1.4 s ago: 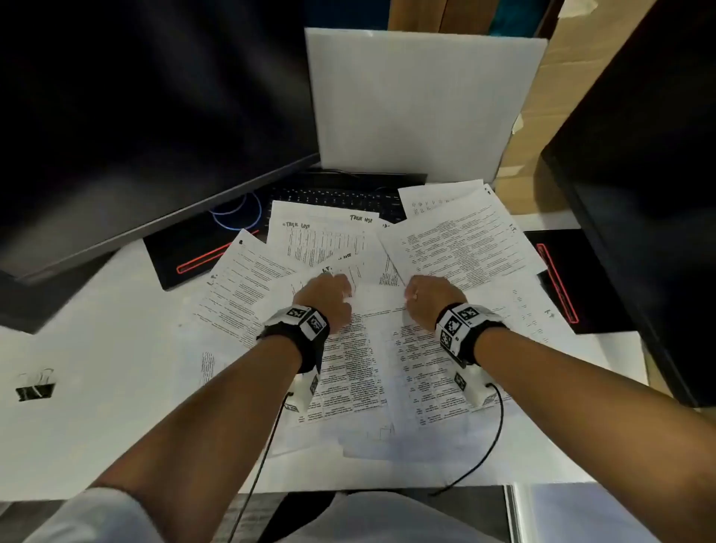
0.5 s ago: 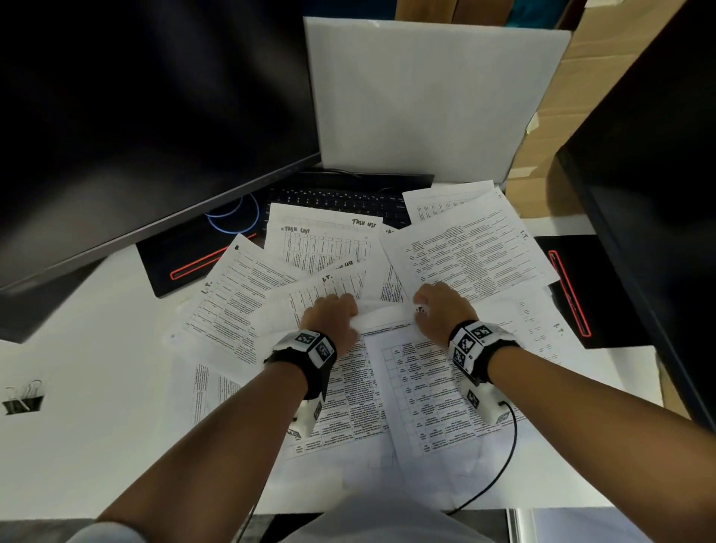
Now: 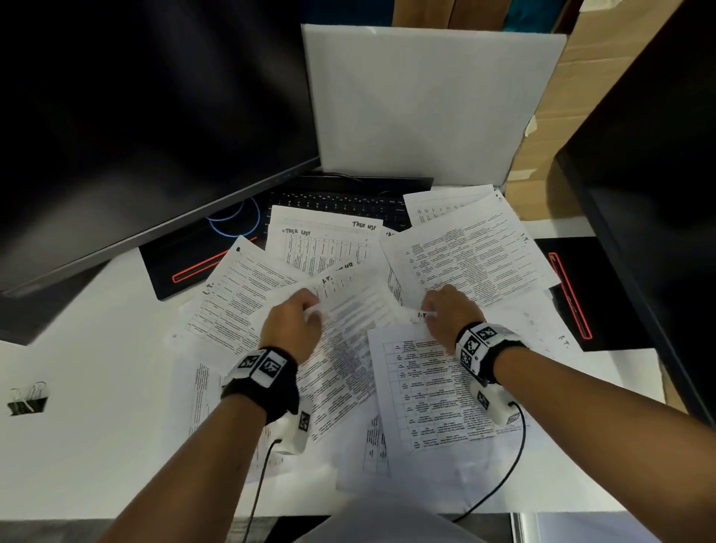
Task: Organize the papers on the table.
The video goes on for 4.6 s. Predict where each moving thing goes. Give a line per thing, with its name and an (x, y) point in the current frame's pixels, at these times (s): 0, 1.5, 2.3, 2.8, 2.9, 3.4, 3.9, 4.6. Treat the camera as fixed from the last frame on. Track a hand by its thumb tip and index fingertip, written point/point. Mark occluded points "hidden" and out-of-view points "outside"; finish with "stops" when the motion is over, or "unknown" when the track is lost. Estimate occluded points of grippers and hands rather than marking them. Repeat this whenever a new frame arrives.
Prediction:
stack of printed papers: (336, 358) (345, 264) (319, 249) (323, 267) (325, 257) (375, 228) (509, 232) (418, 320)
printed table sheet marked I.T.: (439, 394) (439, 394) (439, 394) (439, 394) (439, 394) (439, 394) (462, 371) (356, 369)
left hand: (316, 309)/(319, 309) (299, 236)/(299, 231) (255, 258)/(248, 239) (265, 280)/(260, 249) (265, 274)/(258, 242) (277, 239)/(270, 215) (407, 317)/(394, 315) (332, 387)/(344, 353)
right hand: (429, 311)/(424, 308) (385, 183)/(376, 193) (379, 251)/(373, 221) (382, 270)/(375, 259) (385, 265)/(381, 256) (431, 244)/(428, 226) (570, 262)/(581, 234) (477, 334)/(465, 329)

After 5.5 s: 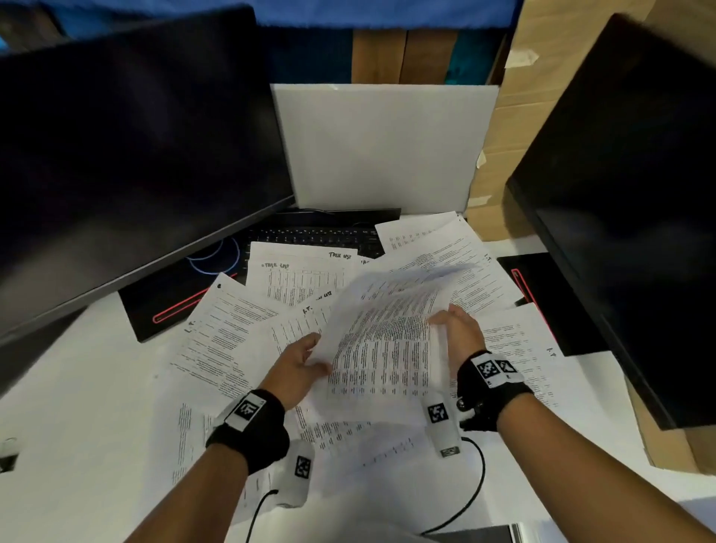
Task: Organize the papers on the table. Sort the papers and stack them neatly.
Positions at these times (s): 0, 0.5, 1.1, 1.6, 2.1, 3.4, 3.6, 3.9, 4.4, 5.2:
stack of printed papers: (383, 341) (341, 288) (341, 301) (341, 309) (342, 299) (332, 320) (337, 319) (319, 321) (299, 261) (314, 346)
printed sheet with corner dot: (215, 341) (215, 341) (215, 341) (215, 341) (215, 341) (221, 347) (217, 349) (197, 349) (158, 269) hidden
left hand: (329, 369)/(338, 349) (282, 281)/(278, 262) (278, 291)/(272, 271) (283, 297)/(274, 284) (281, 294)/(283, 280) (164, 383)/(152, 377) (160, 383)/(160, 377) (146, 336)/(144, 357) (97, 220)/(103, 214) (240, 327)/(222, 324)
right hand: (427, 320)/(428, 310) (400, 280)/(395, 258) (395, 284)/(401, 267) (397, 292)/(401, 269) (389, 295)/(382, 287) (376, 298)/(364, 287) (381, 300)/(369, 298) (361, 299)/(352, 303) (344, 240)/(332, 238) (351, 324)/(352, 320)

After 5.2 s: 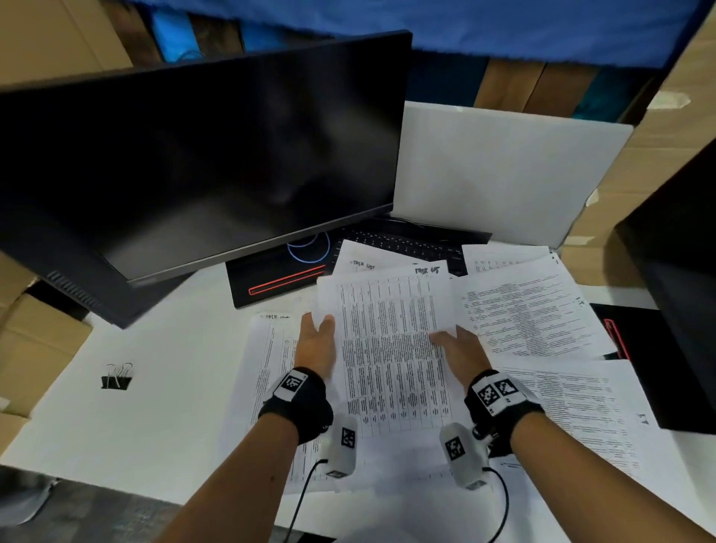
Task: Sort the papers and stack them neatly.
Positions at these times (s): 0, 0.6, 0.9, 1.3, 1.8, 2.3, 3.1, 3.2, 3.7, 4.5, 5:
stack of printed papers: (392, 347) (405, 297) (400, 309) (398, 311) (395, 317) (440, 314) (451, 356) (452, 355) (476, 320) (405, 364) (432, 323)
printed Task List sheet: (313, 437) hidden hidden hidden hidden (312, 367) (330, 281) (334, 260) (292, 160) hidden hidden
left hand: (329, 314)/(310, 308) (355, 269)/(359, 250) (346, 289)/(345, 267) (341, 302)/(350, 278) (337, 314)/(345, 291) (286, 333)/(289, 327) (299, 270)/(303, 272) (292, 244)/(296, 244) (184, 155)/(191, 126) (369, 338)/(371, 324) (371, 303)/(375, 268)
right hand: (432, 334)/(433, 331) (454, 289)/(452, 283) (456, 298)/(455, 291) (448, 310)/(455, 313) (446, 321)/(446, 313) (482, 311)/(479, 300) (495, 342)/(492, 341) (495, 338)/(492, 336) (514, 303)/(511, 289) (450, 355)/(447, 354) (478, 316)/(484, 309)

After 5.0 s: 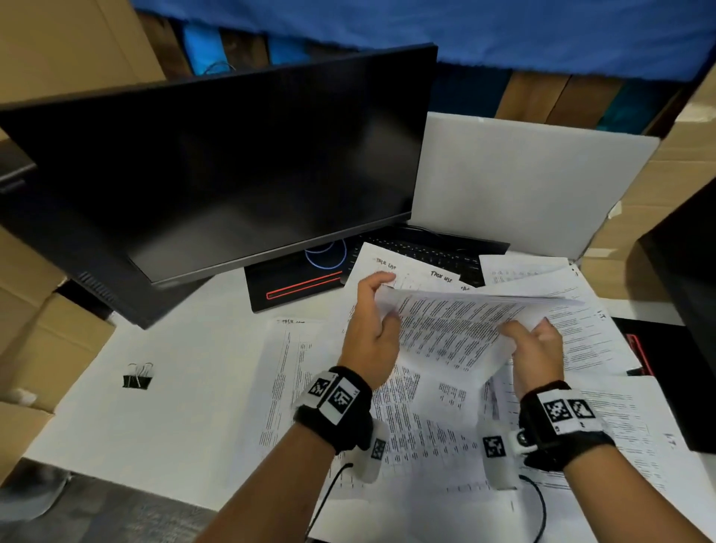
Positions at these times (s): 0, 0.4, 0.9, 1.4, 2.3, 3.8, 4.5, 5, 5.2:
stack of printed papers: (453, 334) (449, 341) (512, 312) (512, 327) (497, 327) (455, 324) (486, 316) (506, 334) (509, 335)
printed sheet marked I.T.: (408, 420) (408, 420) (402, 398) (411, 397) (392, 248) hidden hidden hidden hidden
printed Task List sheet: hidden hidden hidden hidden (373, 390) (373, 390) (368, 376) (359, 374) (355, 346)
left hand: (392, 311)/(398, 277) (377, 322)/(382, 310) (341, 344)/(345, 328) (349, 338)/(348, 318) (309, 204)/(283, 148) (396, 290)/(382, 269) (345, 330)/(352, 313) (332, 341)/(334, 339) (324, 294)/(323, 291)
right hand: (498, 327)/(505, 320) (480, 330)/(480, 323) (548, 326)/(556, 317) (550, 335)/(561, 320) (535, 322)/(541, 310) (504, 315)/(509, 293) (523, 327)/(527, 313) (548, 340)/(557, 325) (549, 341)/(559, 324)

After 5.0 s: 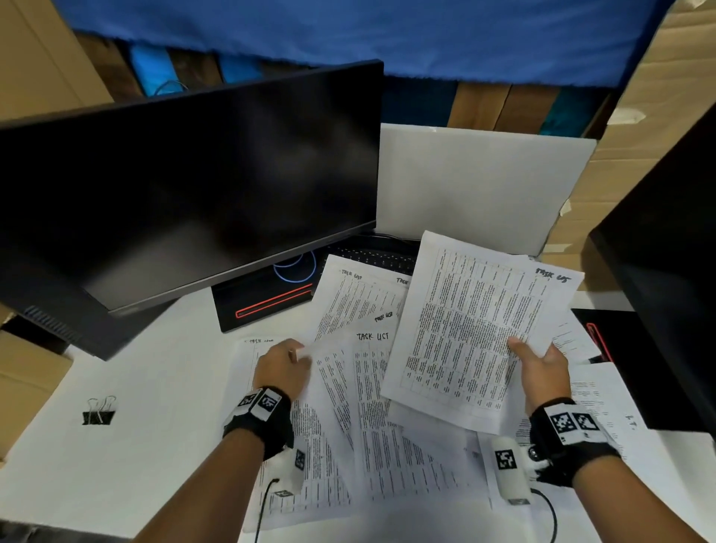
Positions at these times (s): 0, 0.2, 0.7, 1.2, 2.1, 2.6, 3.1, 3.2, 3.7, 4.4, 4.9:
stack of printed papers: (472, 334) (476, 334) (485, 329) (409, 370) (407, 333) (409, 338) (411, 333) (412, 326) (509, 305) (538, 335) (502, 347)
printed Task List sheet: (333, 386) (325, 359) (347, 263) (397, 393) hidden hidden hidden hidden hidden hidden hidden
printed sheet marked Admin: (431, 428) (431, 428) (431, 428) (431, 428) (431, 428) (431, 428) (431, 428) (431, 428) (434, 400) (421, 320) (404, 353)
left hand: (304, 356)/(306, 353) (290, 309)/(289, 307) (242, 148)/(247, 154) (334, 294)/(331, 298) (348, 296)/(350, 284) (356, 324)/(355, 307) (358, 330)/(357, 321) (359, 334)/(358, 322) (408, 392)/(391, 392) (318, 309)/(325, 302) (360, 385)/(364, 382)
right hand: (511, 337)/(519, 321) (512, 337)/(521, 321) (496, 325)/(494, 317) (449, 350)/(439, 343) (446, 334)/(456, 344) (458, 335)/(463, 329) (448, 339)/(446, 332) (445, 326)/(444, 327) (542, 314)/(554, 301) (593, 342)/(586, 340) (548, 347)/(547, 339)

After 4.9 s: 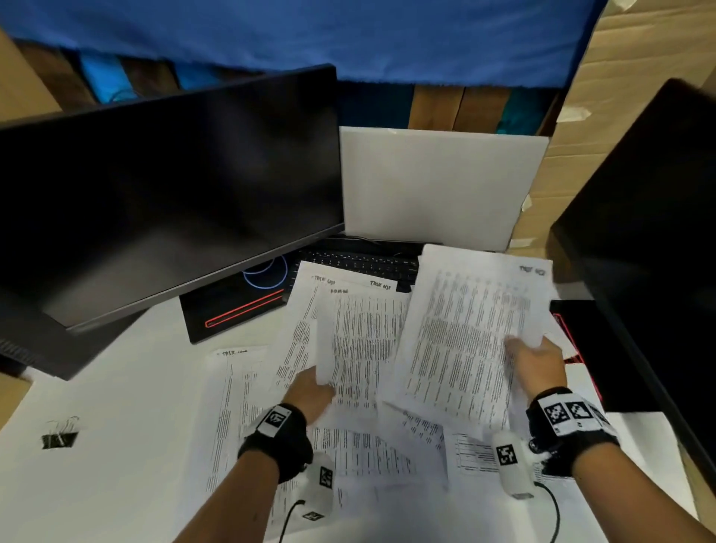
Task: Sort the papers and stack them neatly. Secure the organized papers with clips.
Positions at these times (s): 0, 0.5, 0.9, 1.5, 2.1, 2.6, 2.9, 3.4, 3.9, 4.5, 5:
stack of printed papers: (470, 341) (450, 330) (422, 348) (416, 358) (424, 364) (448, 388) (441, 382) (362, 390) (355, 396) (342, 322) (342, 328)
printed sheet marked Admin: (360, 353) (367, 348) (377, 269) (385, 273) hidden hidden hidden hidden hidden hidden hidden
printed Task List sheet: (364, 448) (364, 448) (364, 448) (364, 448) (364, 448) (347, 395) (338, 393) hidden hidden hidden hidden
left hand: (332, 388)/(337, 385) (345, 401)/(359, 371) (369, 383)/(381, 363) (362, 371)/(378, 370) (358, 357)/(370, 380) (324, 342)/(315, 318) (313, 327)/(317, 326) (288, 321)/(305, 319) (299, 335)/(306, 323) (278, 289)/(281, 272) (282, 323)/(279, 306)
right hand: (512, 339)/(511, 332) (474, 338)/(476, 327) (456, 335)/(458, 329) (466, 341)/(485, 338) (463, 359)/(463, 342) (490, 374)/(486, 359) (479, 364)/(476, 349) (399, 362)/(395, 351) (391, 360)/(408, 331) (389, 300)/(392, 289) (381, 325)/(388, 303)

